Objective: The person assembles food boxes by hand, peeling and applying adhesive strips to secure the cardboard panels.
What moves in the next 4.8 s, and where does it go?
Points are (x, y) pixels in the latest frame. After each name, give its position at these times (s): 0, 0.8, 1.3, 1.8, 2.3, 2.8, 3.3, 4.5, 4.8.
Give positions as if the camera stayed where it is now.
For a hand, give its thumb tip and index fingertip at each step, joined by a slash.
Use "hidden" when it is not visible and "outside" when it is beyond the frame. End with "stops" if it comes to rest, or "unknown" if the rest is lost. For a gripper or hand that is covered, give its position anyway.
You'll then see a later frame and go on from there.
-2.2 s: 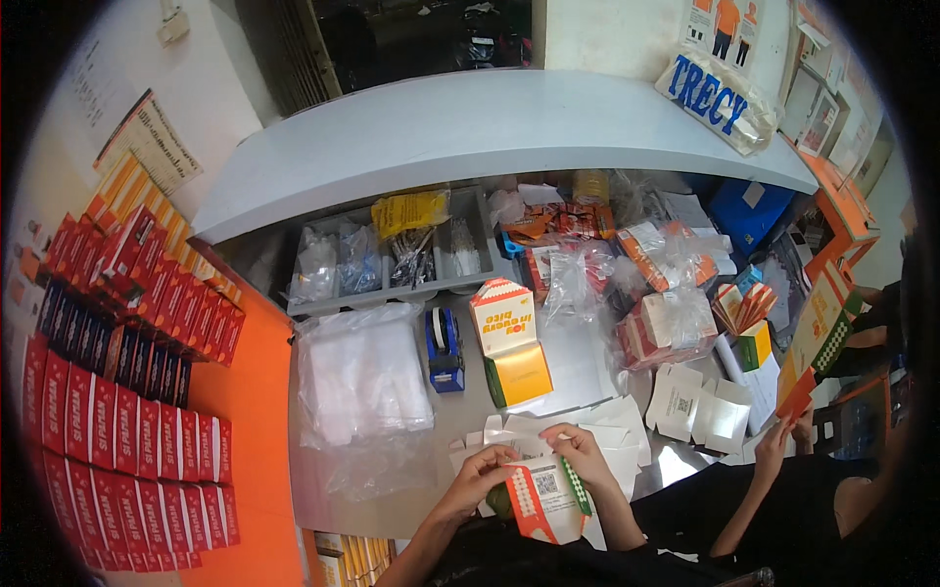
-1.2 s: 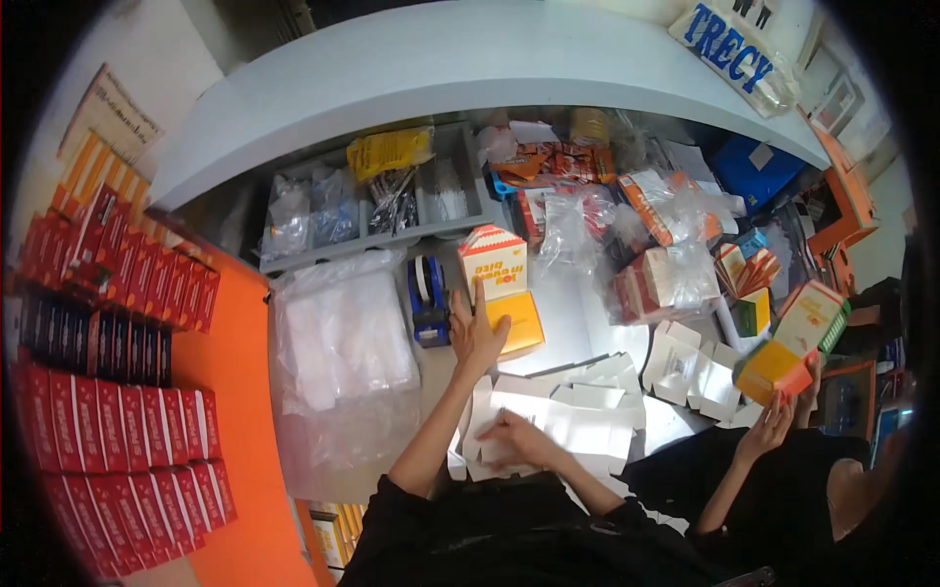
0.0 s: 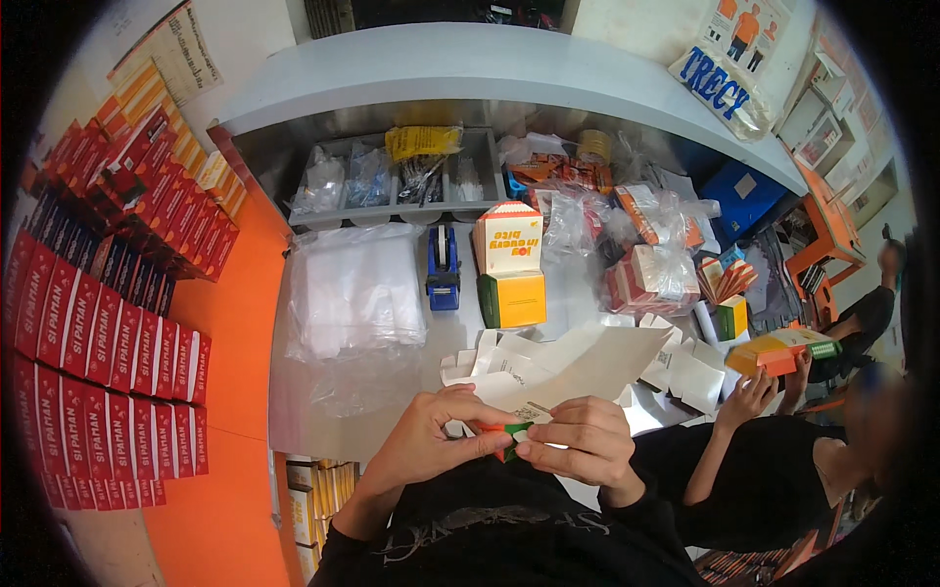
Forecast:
yellow, green and red cardboard food box: (551, 384) (463, 372) (464, 405) (455, 426) (489, 401) (496, 376) (473, 365) (541, 353) (525, 358)
left hand: (503, 440)/(511, 422) (491, 395)/(491, 376) (499, 425)/(497, 420) (517, 462)/(523, 443) (470, 450)/(470, 432) (483, 401)/(487, 378) (488, 401)/(494, 382) (481, 378)/(468, 386) (486, 400)/(489, 395)
right hand: (523, 457)/(524, 447) (521, 392)/(519, 383) (531, 452)/(518, 444) (528, 451)/(518, 433) (514, 430)/(509, 398) (494, 441)/(484, 427) (505, 418)/(507, 406) (521, 411)/(528, 408) (510, 415)/(517, 409)

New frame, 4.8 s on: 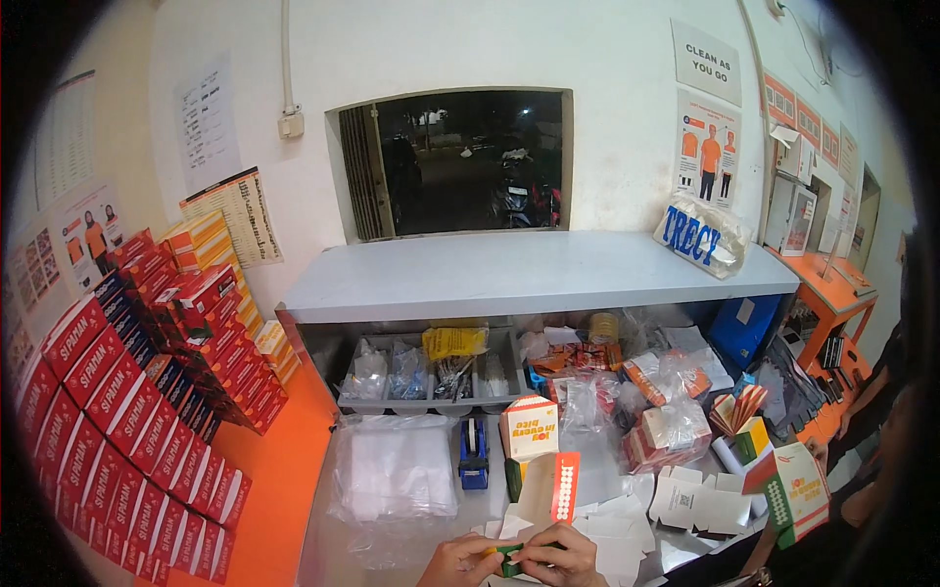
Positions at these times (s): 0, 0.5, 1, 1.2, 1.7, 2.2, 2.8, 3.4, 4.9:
yellow, green and red cardboard food box: (538, 518) (530, 535) (513, 539) (470, 546) (450, 579) (445, 548) (494, 567) (489, 560) (553, 540)
left hand: (504, 550)/(508, 548) (520, 558)/(521, 548) (503, 547)/(500, 529) (506, 561)/(507, 545) (507, 556)/(505, 549) (513, 580)/(519, 565) outside/(508, 576) outside (514, 562)/(511, 555)
right hand: (522, 558)/(526, 553) (528, 560)/(528, 541) (557, 527)/(572, 501) (519, 559)/(513, 543) (519, 572)/(510, 561) (537, 581)/(521, 574) (564, 578)/(558, 583) outside (561, 543)/(550, 544)

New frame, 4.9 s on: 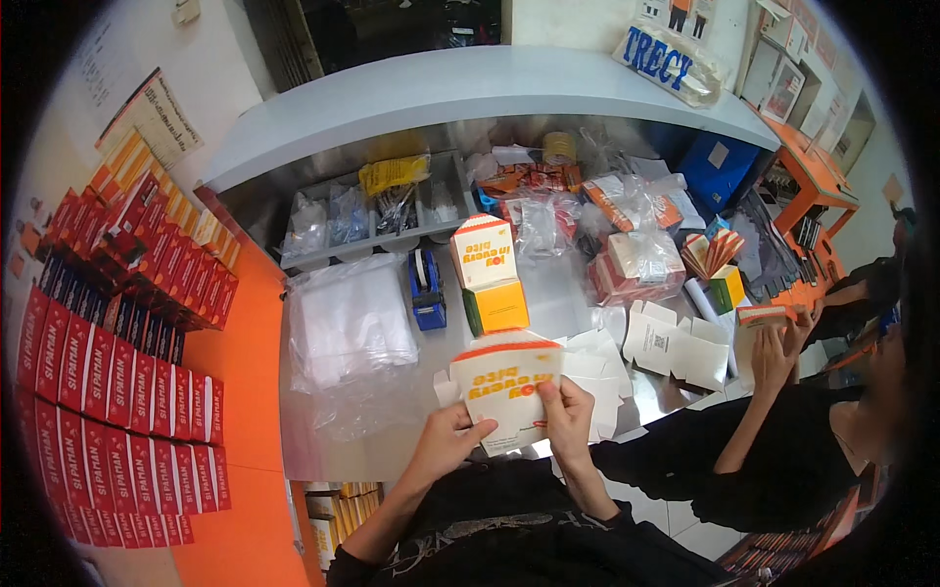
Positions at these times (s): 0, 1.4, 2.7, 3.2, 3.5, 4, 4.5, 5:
yellow, green and red cardboard food box: (508, 390) (487, 282) (476, 275) stops
left hand: (482, 414)/(479, 405) (488, 294)/(458, 283) outside/(301, 566) outside/(329, 577) outside/(323, 566) (366, 586)/(350, 570) outside/(314, 583) (249, 562)/outside
right hand: (531, 387)/(519, 389) (501, 291)/(516, 287) (501, 425)/(498, 417) (501, 424)/(499, 413) (501, 425)/(496, 409) (500, 428)/(495, 413) stops

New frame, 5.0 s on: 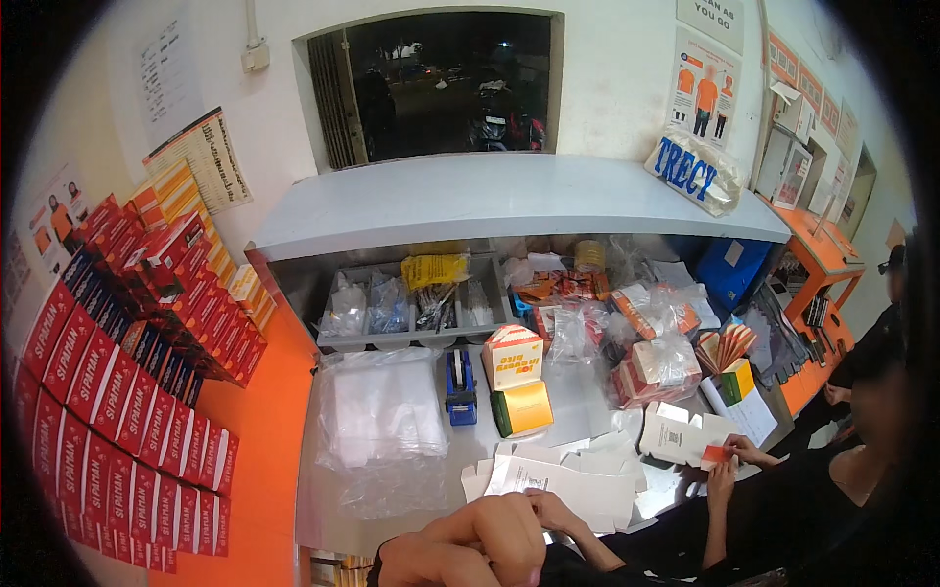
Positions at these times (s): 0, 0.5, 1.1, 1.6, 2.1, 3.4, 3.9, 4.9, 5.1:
yellow, green and red cardboard food box: (561, 492) (555, 491) (556, 488) (563, 464) (504, 492) (513, 500) (545, 521) (497, 487) (497, 492)
left hand: outside (323, 559)/(362, 566) (536, 466)/(522, 457) (521, 500)/(522, 493) (525, 489)/(520, 480) (512, 512)/(515, 502) (504, 550)/(520, 524) (506, 503)/(514, 492) (504, 515)/(513, 502)
right hand: (515, 522)/(510, 508) (518, 518)/(514, 510) (569, 466)/(575, 455) (535, 506)/(540, 501) (518, 507)/(509, 492) (548, 519)/(529, 510) (562, 509)/(548, 482) (525, 512)/(517, 501) (522, 516)/(509, 504)

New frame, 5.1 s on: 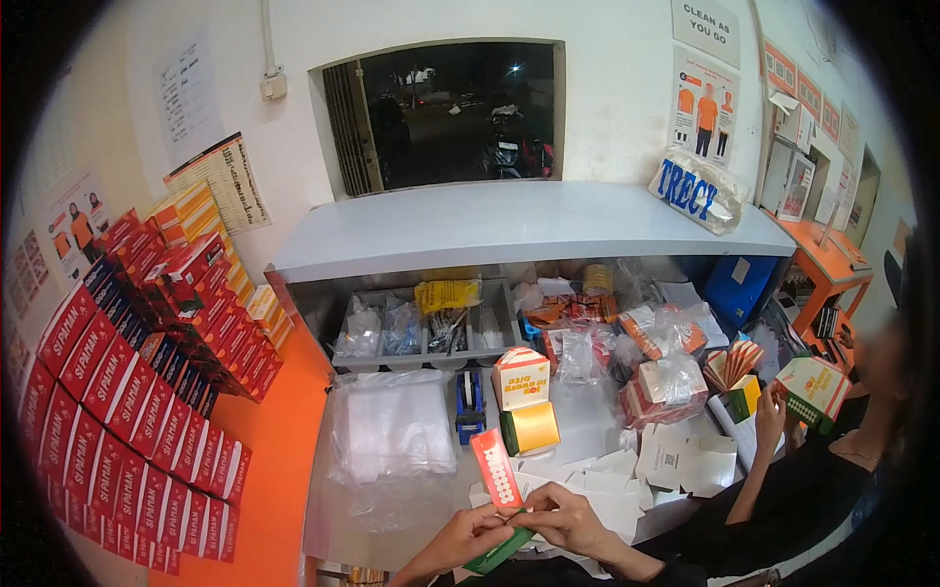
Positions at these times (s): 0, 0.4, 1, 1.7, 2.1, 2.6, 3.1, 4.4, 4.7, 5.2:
yellow, green and red cardboard food box: (499, 502) (538, 496) (542, 488) (523, 508) (491, 503) (478, 541) (469, 537) (525, 550) (525, 555) (515, 562)
left hand: (508, 527)/(517, 515) (493, 537)/(513, 519) (501, 522)/(508, 506) (520, 519)/(504, 506) (498, 509)/(488, 491) (492, 521)/(487, 514) (497, 519)/(492, 514) (501, 538)/(490, 522) (510, 534)/(504, 530) (509, 539)/(517, 536)
right hand: (525, 528)/(513, 516) (521, 541)/(510, 509) (522, 531)/(513, 521) (511, 541)/(507, 528) (535, 486)/(542, 465) (518, 539)/(495, 531) (514, 531)/(504, 517) (545, 522)/(533, 525) (545, 534)/(536, 526) (522, 544)/(507, 535)

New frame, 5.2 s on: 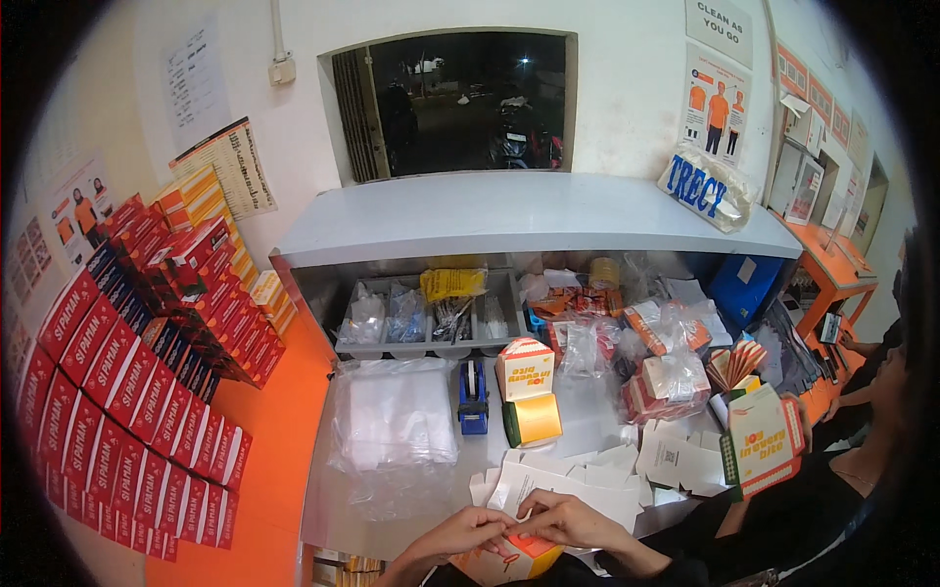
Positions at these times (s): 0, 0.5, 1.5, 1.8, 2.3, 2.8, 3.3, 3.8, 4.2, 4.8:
yellow, green and red cardboard food box: (514, 555) (512, 506) (503, 506) (494, 463) (533, 523) (541, 426) (531, 399) stops
yellow, green and red cardboard food box: (566, 487) (566, 487) (566, 487) (566, 487) (566, 487) (566, 487) (566, 440) (562, 470) (568, 470) (581, 471)
left hand: (509, 531)/(517, 529) (511, 497)/(480, 464) (479, 479)/(477, 472) (477, 485)/(477, 478) (496, 512)/(506, 511) (525, 423)/(522, 409) (526, 414)/(509, 380) (519, 455)/(504, 416) (539, 483)/(532, 480) (520, 508)/(527, 499)
right hand: (522, 536)/(507, 527) (531, 494)/(540, 461) (528, 494)/(519, 495) (529, 480)/(523, 474) (536, 475)/(528, 472) (547, 422)/(555, 394) (530, 492)/(534, 476) (550, 498)/(550, 493) (573, 480)/(579, 467) (541, 521)/(539, 513)

